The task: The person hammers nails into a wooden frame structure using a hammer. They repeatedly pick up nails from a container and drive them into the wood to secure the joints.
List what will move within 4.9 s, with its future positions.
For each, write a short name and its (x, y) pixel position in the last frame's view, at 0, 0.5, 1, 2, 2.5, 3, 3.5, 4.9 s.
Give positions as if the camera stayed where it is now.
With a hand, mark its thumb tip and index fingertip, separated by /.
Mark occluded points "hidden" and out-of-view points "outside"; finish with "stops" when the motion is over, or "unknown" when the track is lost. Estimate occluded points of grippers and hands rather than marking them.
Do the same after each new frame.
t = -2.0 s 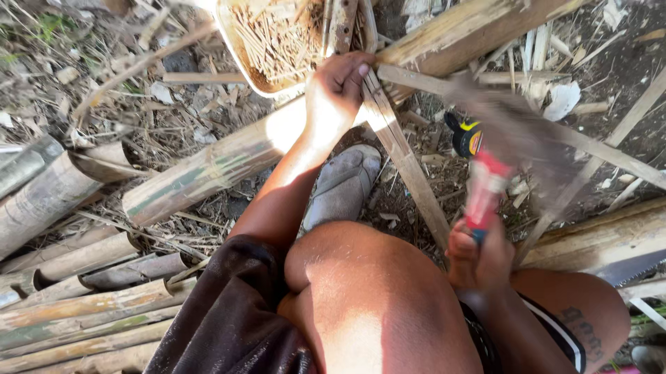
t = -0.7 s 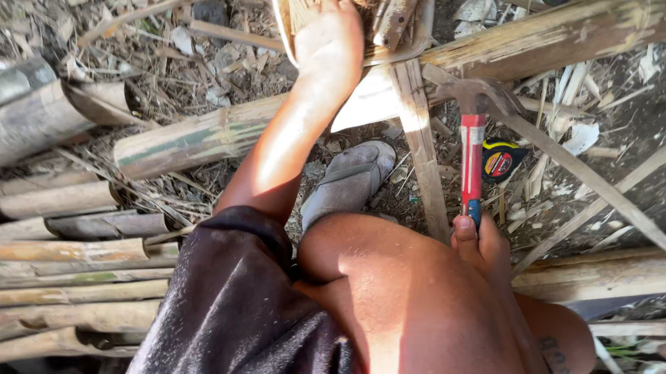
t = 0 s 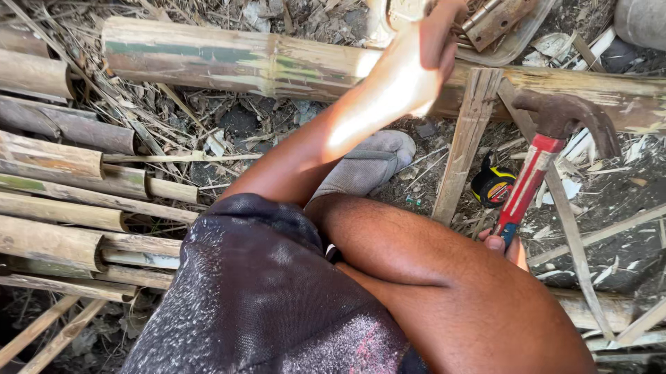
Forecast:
claw hammer with red handle: (539, 161) (535, 156) (520, 151) (537, 165) (554, 227) (579, 186) (542, 152) (515, 306)
left hand: (447, 42)/(457, 16) (444, 0)/(442, 2) (461, 10)/(461, 5) (443, 19)/(446, 9) outside (531, 72)/(520, 59) (523, 61)/(530, 51) (508, 16)/(521, 4)
right hand: (498, 232)/(490, 234) (495, 235)/(486, 236) (490, 226)/(478, 230) (502, 233)/(487, 238) (513, 241)/(502, 245) (550, 222)/(529, 218) (527, 196)/(498, 191) (501, 325)/(479, 321)

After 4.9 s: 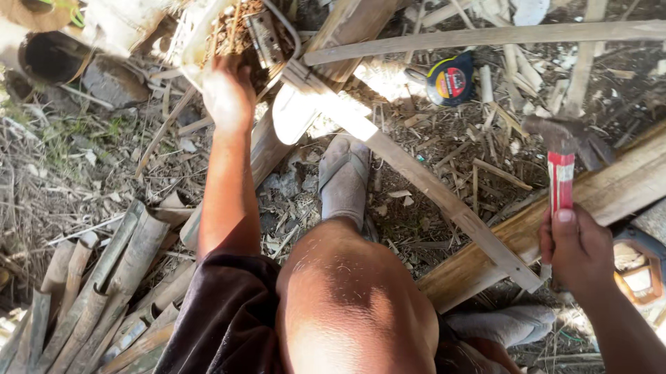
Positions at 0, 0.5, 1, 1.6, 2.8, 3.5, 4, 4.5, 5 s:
claw hammer with red handle: (562, 171) (552, 211) (561, 256) (500, 207) (598, 249) (549, 304) (539, 279) (556, 317) outside
left hand: (240, 69)/(237, 58) (236, 40)/(234, 31) (225, 40)/(223, 35) (233, 55)/(238, 55) (436, 128)/(439, 133) (512, 228)/(520, 228) (520, 224)/(526, 224) (516, 219)/(521, 222) (493, 211)/(502, 194)
right hand: (560, 208)/(544, 223) (545, 250)/(523, 262) (548, 293)/(518, 296) (492, 248)/(468, 253) (568, 294)/(542, 284) (540, 337)/(517, 325) (531, 330)/(514, 320) (537, 351)/(515, 339) outside

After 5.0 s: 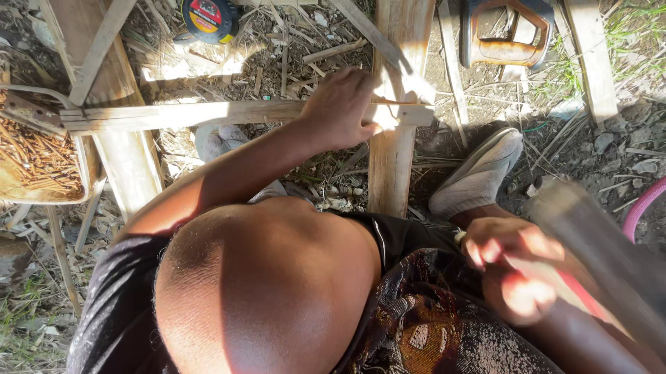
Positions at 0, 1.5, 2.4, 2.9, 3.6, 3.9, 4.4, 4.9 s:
claw hammer with red handle: (578, 286) (561, 309) (473, 150) (405, 109) (344, 104) outside (312, 43) (272, 94)
cross-braced wooden slat frame: (245, 112) (246, 108) (248, 125) (241, 137) (287, 125) (288, 51) (219, 33) (219, 33)
left hand: (369, 119)/(365, 99) (346, 118)/(341, 119) (344, 119)/(339, 123) (336, 148)/(334, 108) (261, 124)/(257, 123) (265, 55)/(253, 34) (109, 200)/(102, 197) (148, 192)/(144, 192)
right hand: (509, 262)/(482, 240) (495, 239)/(474, 227) (469, 184)/(463, 186) (412, 139)/(421, 135) (363, 128)/(376, 109) (381, 60)/(402, 36) (316, 92)/(333, 89) (286, 138)/(303, 135)

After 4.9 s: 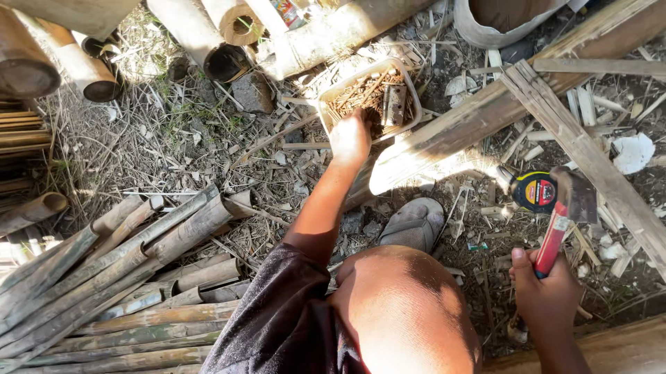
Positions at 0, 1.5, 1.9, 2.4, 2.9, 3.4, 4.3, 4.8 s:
claw hammer with red handle: (558, 223) outside outside outside outside outside outside outside
cross-braced wooden slat frame: (598, 166) (598, 166) (598, 166) (598, 166) (643, 135) (649, 136) (637, 140) (627, 139)
left hand: (367, 121)/(363, 116) outside outside outside outside/(637, 221) outside/(643, 227) stops
right hand: (517, 252)/(525, 262) outside/(654, 361) outside outside outside (630, 363)/(612, 364) outside outside

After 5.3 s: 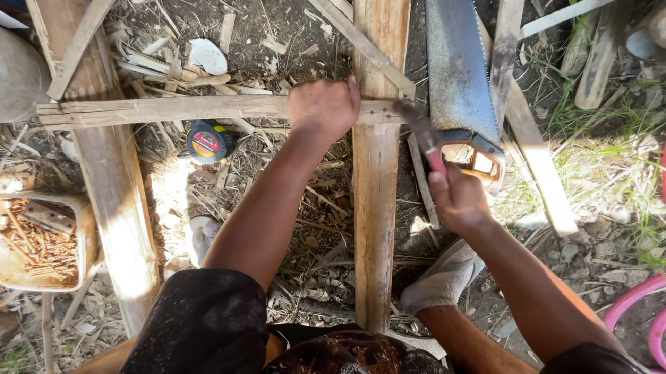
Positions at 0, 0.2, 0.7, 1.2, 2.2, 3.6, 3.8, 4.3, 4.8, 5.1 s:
claw hammer with red handle: (429, 145) (494, 223) (419, 127) (256, 167) (240, 211) (416, 180) (429, 176) (448, 176) (501, 204) (460, 148)
cross-braced wooden slat frame: (224, 107) (232, 108) (225, 119) (216, 164) stops
rusty nail: hidden hidden hidden hidden hidden (339, 179) (366, 165) (372, 145) (371, 146) (366, 145)
left hand: (354, 77)/(337, 119) (355, 81)/(337, 122) (356, 91)/(339, 111) (103, 212)/(98, 205) (139, 265)/(139, 272) (352, 151)/(354, 147) (370, 138)/(374, 139) (371, 130)/(376, 133) (366, 132)/(373, 138) (364, 126)/(370, 135)
right hand: (444, 181)/(440, 181) (451, 190)/(441, 194) (432, 161)/(437, 181) (278, 199)/(294, 208) (260, 238)/(278, 247) (434, 222)/(445, 217) (442, 224)/(448, 223) (451, 238)/(446, 226) (454, 241)/(445, 241) (454, 217)/(442, 224)

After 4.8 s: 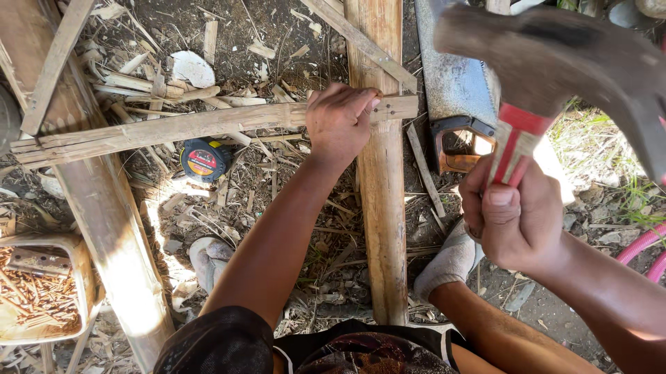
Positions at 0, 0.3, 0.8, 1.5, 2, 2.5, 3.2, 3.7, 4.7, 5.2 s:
claw hammer with red handle: (520, 130) (472, 81) (600, 123) (437, 83) (545, 78) (636, 138) (402, 94) (412, 81) (302, 114) (339, 211)
cross-braced wooden slat frame: (219, 122) (219, 122) (226, 130) (219, 125) (204, 120) (204, 118) (197, 123) (204, 125) (229, 167) (263, 245)
rusty nail: (379, 97) (373, 98) (367, 107) (367, 107) (367, 107) (367, 107) hidden hidden hidden hidden
left hand: (366, 96)/(374, 101) (363, 91)/(370, 99) (350, 87)/(340, 113) (345, 81)/(331, 120) (336, 79)/(322, 115) (338, 81)/(324, 110) (334, 74)/(322, 112) (329, 72)/(315, 110) (180, 173)/(180, 164) (234, 242)/(230, 242)
right hand: (477, 175)/(464, 182) (473, 153)/(459, 167) (541, 155)/(504, 155) (457, 140)/(463, 155) (527, 128)/(498, 151) (495, 137)/(476, 146) (426, 123)/(428, 155) (431, 120)/(434, 143) (318, 143)/(336, 135) (348, 228)/(353, 226)

